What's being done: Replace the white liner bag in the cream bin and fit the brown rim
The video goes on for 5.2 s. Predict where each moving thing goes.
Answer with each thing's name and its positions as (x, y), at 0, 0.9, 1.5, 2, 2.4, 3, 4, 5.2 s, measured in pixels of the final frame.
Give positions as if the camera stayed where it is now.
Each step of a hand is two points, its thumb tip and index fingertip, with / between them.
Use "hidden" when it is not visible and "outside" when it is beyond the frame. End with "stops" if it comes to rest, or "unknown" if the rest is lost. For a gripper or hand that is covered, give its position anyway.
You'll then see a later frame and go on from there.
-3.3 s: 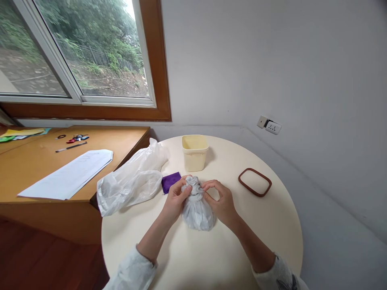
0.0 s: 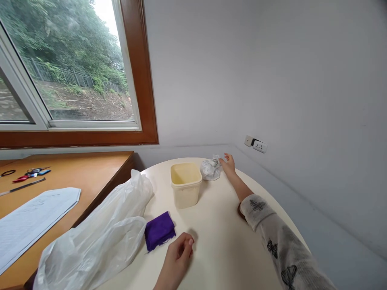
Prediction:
purple cloth: (160, 230) (156, 230) (202, 249) (219, 242) (241, 225) (188, 230) (186, 202) (193, 260)
cream plastic bin: (186, 184) (186, 184) (186, 184) (187, 188) (192, 208) (195, 219) stops
left hand: (193, 237)/(192, 250) (167, 237)/(170, 250) (171, 221)/(163, 208) (186, 198)/(181, 195) (186, 243)/(183, 244) (189, 259)/(186, 258) (189, 260)/(186, 267) (184, 261)/(183, 245)
right hand: (220, 159)/(224, 154) (165, 247)/(160, 243) (208, 247)/(204, 248) (228, 234)/(224, 230) (248, 221)/(247, 220) (218, 219)/(210, 212) (187, 229)/(182, 215) (199, 249)/(190, 265)

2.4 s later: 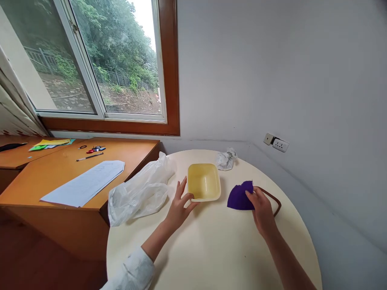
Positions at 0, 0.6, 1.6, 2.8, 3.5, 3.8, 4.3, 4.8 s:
purple cloth: (241, 197) (199, 192) (199, 179) (201, 210) (201, 203) (206, 207) (196, 203) (192, 207)
cream plastic bin: (203, 182) (204, 189) (207, 193) (206, 191) (209, 195) (207, 191) (202, 188) (206, 198)
left hand: (196, 201)/(194, 200) (197, 210)/(196, 208) (198, 211)/(195, 213) (194, 211)/(194, 197) (192, 210)/(195, 211) (190, 207)/(193, 206) (195, 209)/(189, 194) (196, 213)/(191, 195)
right hand: (246, 192)/(246, 193) (221, 185)/(215, 179) (198, 197)/(195, 187) (205, 203)/(198, 211) (206, 210)/(208, 212) (208, 222)/(207, 215) (201, 211)/(197, 211) (195, 212)/(194, 216)

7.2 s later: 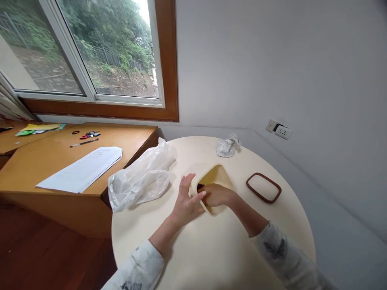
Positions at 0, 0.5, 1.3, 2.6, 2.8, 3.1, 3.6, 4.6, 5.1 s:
purple cloth: (201, 188) (209, 190) (213, 194) (204, 174) (212, 172) (205, 193) (246, 161) (186, 161) (201, 188)
cream plastic bin: (213, 188) (213, 186) (208, 180) (206, 179) (206, 179) (206, 176) (204, 173) (196, 178) (198, 177)
left hand: (206, 203)/(206, 192) (205, 202)/(204, 189) (200, 198)/(189, 176) (203, 200)/(187, 175) (205, 201)/(183, 172) (204, 199)/(181, 168) (207, 192)/(179, 162) (205, 191)/(183, 164) (206, 195)/(184, 164)
right hand: (203, 199)/(202, 201) (212, 198)/(209, 202) (221, 196)/(209, 196) (202, 191)/(201, 191) (208, 192)/(204, 192) (217, 194)/(222, 203) (249, 161)/(244, 160) (192, 163)/(179, 161) (212, 178)/(209, 192)

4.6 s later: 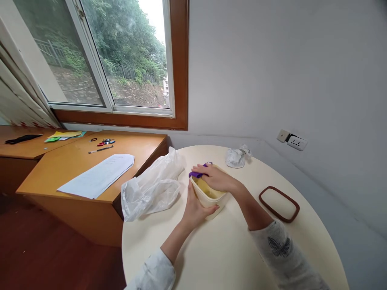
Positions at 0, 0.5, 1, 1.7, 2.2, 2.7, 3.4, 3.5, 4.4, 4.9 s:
purple cloth: (198, 172) (215, 202) (232, 156) (231, 187) (271, 194) (262, 198) (239, 214) (232, 221) (232, 246) (229, 239)
cream plastic bin: (209, 190) (211, 189) (214, 190) (212, 184) (214, 170) stops
brown bin rim: (279, 204) (279, 204) (279, 204) (279, 204) (279, 202) (279, 201) (248, 207) (241, 211) (226, 224) (225, 218)
left hand: (217, 205)/(196, 174) (219, 209)/(196, 175) (217, 206)/(197, 174) (219, 198)/(195, 173) (210, 179)/(197, 162) (198, 190)/(194, 176) (222, 200)/(224, 201) (224, 201)/(226, 204) (217, 203)/(219, 209) (215, 198)/(216, 204)
right hand: (205, 174)/(192, 172) (227, 191)/(223, 207) (241, 155)/(232, 153) (239, 201)/(225, 188) (280, 190)/(271, 183) (266, 199)/(262, 193) (243, 216)/(239, 211) (235, 222)/(231, 216) (239, 246)/(232, 243) (237, 240)/(229, 233)

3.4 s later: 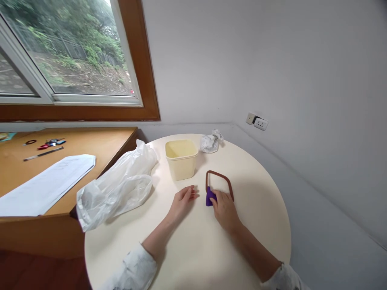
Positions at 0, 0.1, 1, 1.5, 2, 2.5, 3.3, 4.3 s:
purple cloth: (210, 197) (203, 205) (204, 227) (201, 220) (209, 209) (190, 188) (208, 218) (221, 191)
brown bin rim: (220, 188) (212, 193) (199, 208) (198, 203) (193, 214) (193, 215) (189, 203) (221, 178)
left hand: (193, 188)/(196, 187) (194, 188)/(198, 190) (189, 191)/(191, 196) (187, 186)/(188, 192) (187, 187)/(190, 195) (182, 184)/(185, 201) (178, 182)/(180, 191) (181, 183)/(186, 181)
right hand: (214, 197)/(211, 193) (207, 205)/(203, 200) (211, 224)/(205, 223) (208, 220)/(201, 216) (217, 213)/(205, 213) (203, 190)/(192, 184) (212, 215)/(206, 218) (222, 191)/(219, 188)

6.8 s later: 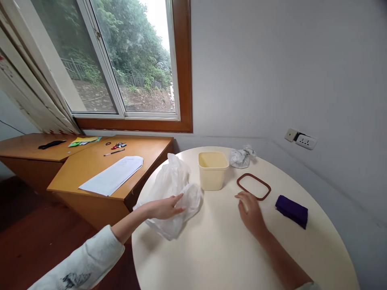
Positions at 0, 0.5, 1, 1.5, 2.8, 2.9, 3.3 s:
large loose white liner bag: (171, 196) (176, 216) (177, 213) (180, 209) (185, 207) stops
left hand: (184, 208)/(184, 194) (183, 195)/(191, 185) (178, 196)/(181, 189) (159, 200)/(160, 201) (207, 226)/(208, 234) (203, 222)/(203, 213) (189, 223)/(189, 195)
right hand: (242, 202)/(237, 197) (208, 217)/(194, 212) (212, 223)/(210, 226) (223, 215)/(216, 203) unknown

